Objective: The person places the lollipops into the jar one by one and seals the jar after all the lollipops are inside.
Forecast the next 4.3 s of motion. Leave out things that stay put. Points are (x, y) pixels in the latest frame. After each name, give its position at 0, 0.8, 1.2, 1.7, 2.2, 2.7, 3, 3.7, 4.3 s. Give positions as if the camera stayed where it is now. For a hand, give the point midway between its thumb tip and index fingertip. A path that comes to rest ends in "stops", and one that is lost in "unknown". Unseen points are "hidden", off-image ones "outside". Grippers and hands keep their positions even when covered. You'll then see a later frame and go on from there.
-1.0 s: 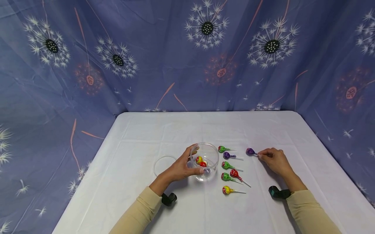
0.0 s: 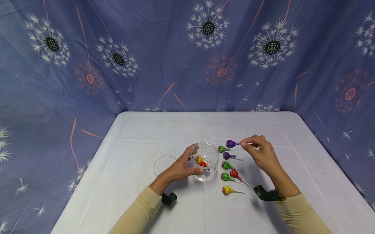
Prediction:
purple lollipop: (231, 144) (209, 152) (205, 156) (206, 160) stops
right hand: (245, 143) (214, 146) (208, 151) (208, 153) (216, 149) (231, 157) (238, 167) (238, 187) (240, 192)

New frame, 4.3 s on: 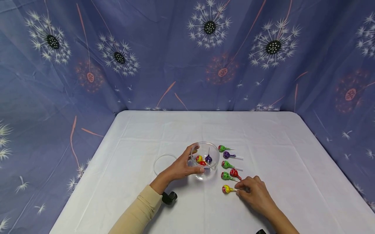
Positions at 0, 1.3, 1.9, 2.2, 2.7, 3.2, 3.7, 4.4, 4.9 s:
yellow lollipop: (227, 189) (226, 175) (214, 152) (211, 152) (205, 155) stops
right hand: (240, 191) (242, 173) (229, 150) (219, 147) (208, 148) (206, 149) (213, 146) (239, 156) (251, 167)

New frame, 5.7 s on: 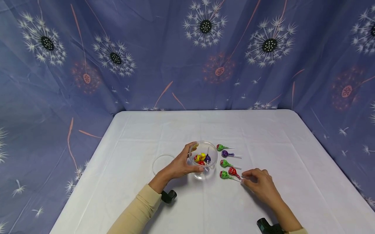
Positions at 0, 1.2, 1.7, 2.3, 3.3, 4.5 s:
red lollipop: (233, 172) (233, 172) (233, 165) (224, 150) (205, 155) (210, 162)
right hand: (247, 179) (249, 176) (249, 167) (240, 149) (211, 149) (224, 150)

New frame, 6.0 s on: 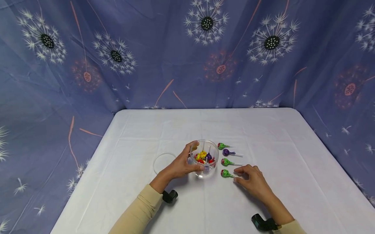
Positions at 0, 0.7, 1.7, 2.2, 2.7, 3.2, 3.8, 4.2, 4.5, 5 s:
green lollipop: (226, 174) (226, 174) (229, 165) (226, 150) (210, 143) (200, 151) (199, 157) (193, 160) stops
right hand: (238, 176) (239, 179) (244, 167) (240, 149) (224, 140) (208, 145) (202, 151) (205, 147) (213, 145) (230, 146)

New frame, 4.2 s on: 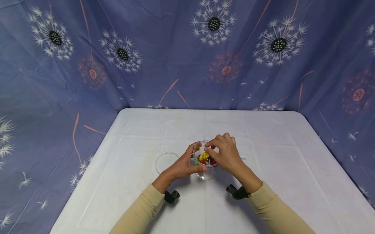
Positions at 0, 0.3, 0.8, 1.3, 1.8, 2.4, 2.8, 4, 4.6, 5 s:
green lollipop: (228, 164) (228, 164) (228, 164) (228, 164) (228, 164) (228, 164) (229, 163) (231, 152) (222, 147) (212, 147)
right hand: (209, 148) (218, 146) (234, 148) (242, 157) (244, 164) (243, 167) (242, 168) (246, 156) (237, 148) (226, 146)

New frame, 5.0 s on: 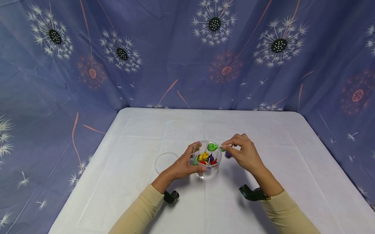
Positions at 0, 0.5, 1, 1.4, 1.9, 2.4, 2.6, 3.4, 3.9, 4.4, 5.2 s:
green lollipop: (212, 147) (208, 152) (209, 157) (209, 162) stops
purple lollipop: (228, 155) (228, 155) (228, 155) (228, 155) (228, 155) (228, 155) (228, 155) (228, 155) (230, 154) (229, 154) (230, 146)
right hand: (226, 147) (217, 148) (213, 152) (215, 149) (228, 145) (237, 147) (241, 150) (244, 156) (244, 157) (244, 158) (244, 147)

